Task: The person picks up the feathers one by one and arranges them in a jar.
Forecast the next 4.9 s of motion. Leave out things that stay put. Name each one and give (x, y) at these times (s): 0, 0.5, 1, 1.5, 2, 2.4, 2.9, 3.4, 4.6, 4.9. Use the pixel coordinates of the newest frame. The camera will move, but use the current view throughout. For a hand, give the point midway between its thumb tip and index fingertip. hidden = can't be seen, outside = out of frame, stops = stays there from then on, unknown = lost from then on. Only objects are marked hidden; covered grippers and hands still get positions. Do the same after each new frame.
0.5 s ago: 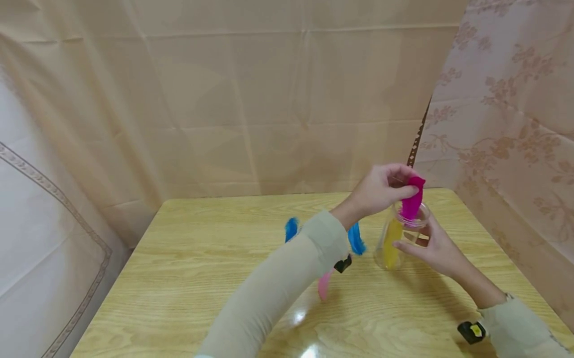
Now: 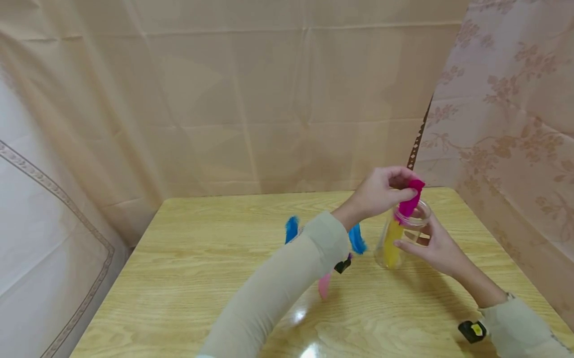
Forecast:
magenta feather: (410, 201) (408, 205) (394, 246) stops
purple feather: (350, 257) (350, 257) (350, 257) (350, 257) (350, 257) (350, 257) (348, 247) stops
left hand: (420, 190) (417, 189) (413, 191) (394, 191) (363, 209) (357, 231) (352, 239) (352, 241) stops

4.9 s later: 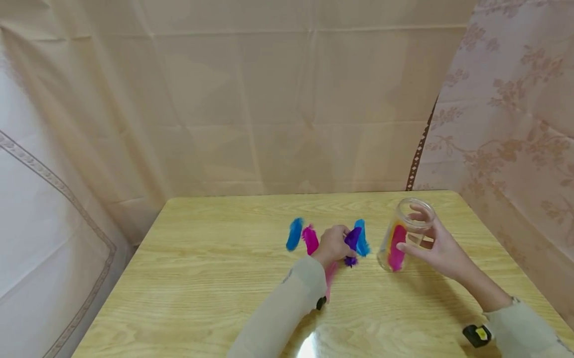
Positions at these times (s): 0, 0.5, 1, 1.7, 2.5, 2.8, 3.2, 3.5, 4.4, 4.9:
purple feather: (352, 245) (350, 244) (350, 244) (353, 240) (354, 239) (354, 239) (354, 237) (355, 236) (362, 229) (374, 223)
left hand: (354, 246) (354, 246) (353, 241) (358, 235) (360, 232) (360, 232) (360, 229) (359, 228) (368, 218) (379, 213)

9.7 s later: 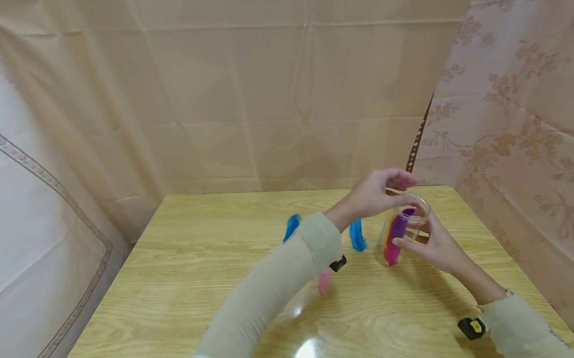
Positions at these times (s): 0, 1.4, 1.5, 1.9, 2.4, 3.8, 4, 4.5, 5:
purple feather: (399, 227) (389, 246) stops
left hand: (416, 193) (406, 187) (402, 184) (390, 197) (369, 217) (364, 228) stops

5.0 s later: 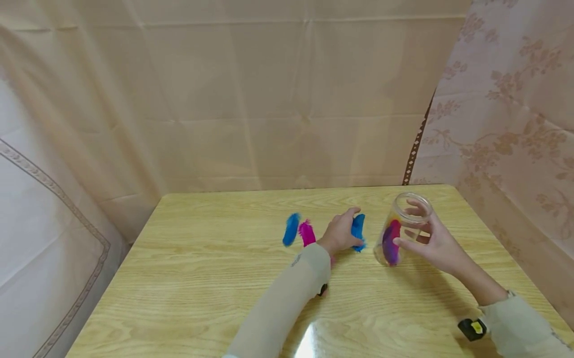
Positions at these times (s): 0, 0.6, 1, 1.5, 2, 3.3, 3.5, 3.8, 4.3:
blue feather: (358, 231) (357, 231) (357, 231) (355, 229) (355, 227) (358, 225) (359, 225) (362, 224) (368, 213)
left hand: (364, 225) (363, 227) (363, 225) (361, 223) (359, 219) (361, 217) (362, 218) (364, 217) (372, 207)

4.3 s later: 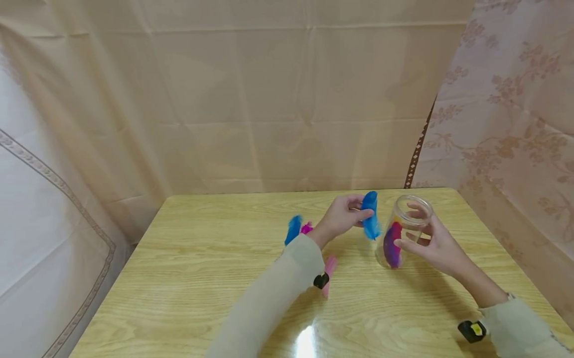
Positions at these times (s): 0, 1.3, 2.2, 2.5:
blue feather: (370, 215) (372, 211) (385, 202) (394, 197)
left hand: (374, 209) (376, 203) (390, 194) (398, 189)

